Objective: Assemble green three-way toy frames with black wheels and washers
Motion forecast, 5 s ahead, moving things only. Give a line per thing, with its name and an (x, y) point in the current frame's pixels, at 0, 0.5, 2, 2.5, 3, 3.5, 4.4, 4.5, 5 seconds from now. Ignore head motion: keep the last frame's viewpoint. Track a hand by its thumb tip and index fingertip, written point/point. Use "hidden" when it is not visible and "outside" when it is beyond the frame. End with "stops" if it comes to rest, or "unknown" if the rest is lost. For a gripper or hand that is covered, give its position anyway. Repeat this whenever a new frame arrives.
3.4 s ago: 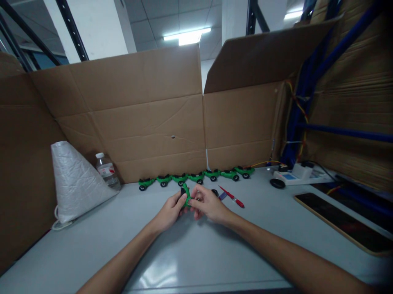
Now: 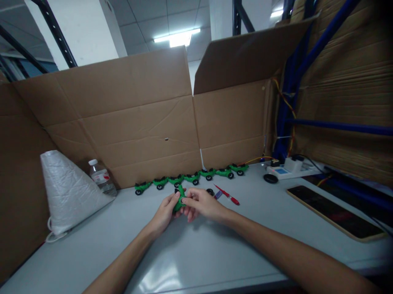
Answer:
left hand: (181, 193)/(184, 205) (179, 196)/(185, 201) (183, 198)/(186, 206) (183, 195)/(186, 212) (181, 194)/(186, 209) (178, 193)/(183, 194) stops
right hand: (181, 200)/(188, 203) (181, 199)/(188, 200) (184, 210)/(190, 207) (182, 206)/(191, 207) (180, 200)/(185, 206) stops

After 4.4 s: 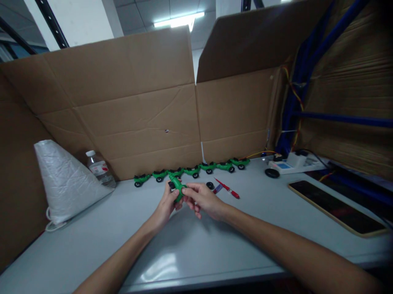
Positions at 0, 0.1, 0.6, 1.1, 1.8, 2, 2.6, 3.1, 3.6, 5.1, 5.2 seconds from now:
green three-way toy frame: (177, 187) (177, 187) (177, 189) (177, 186) (178, 187) (178, 186) (178, 186) (179, 186) (177, 190) (169, 185) (168, 185)
left hand: (178, 188)/(180, 186) (176, 187)/(182, 185) (178, 188)/(181, 185) (178, 184)/(179, 190) (179, 186)/(181, 192) (181, 189)/(180, 192) (182, 189)/(180, 191) (183, 190)/(181, 191) (176, 182)/(181, 196) (177, 188)/(169, 190) (177, 188)/(170, 190)
right hand: (181, 190)/(185, 199) (181, 191)/(185, 200) (181, 191)/(185, 198) (179, 190)/(185, 198) (180, 189)/(188, 196) (182, 186)/(189, 192) (182, 187)/(189, 192) (182, 187)/(188, 193) (183, 196)/(190, 200) (206, 179)/(208, 179) (205, 185)/(209, 183)

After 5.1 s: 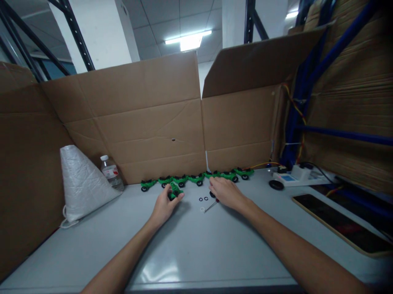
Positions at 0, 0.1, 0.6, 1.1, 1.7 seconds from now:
green three-way toy frame: (174, 191) (174, 191) (179, 196) (179, 195) (181, 201)
small black wheel: (212, 194) (213, 191) (195, 190) (191, 196) (194, 200)
left hand: (183, 194)/(174, 196) (182, 194)/(175, 196) (183, 192)/(186, 198) (189, 198)/(189, 204) (192, 205)/(190, 197)
right hand: (211, 187)/(212, 187) (210, 193)/(213, 191) (196, 196)/(193, 189) (190, 200)/(194, 201) (191, 190)/(194, 207)

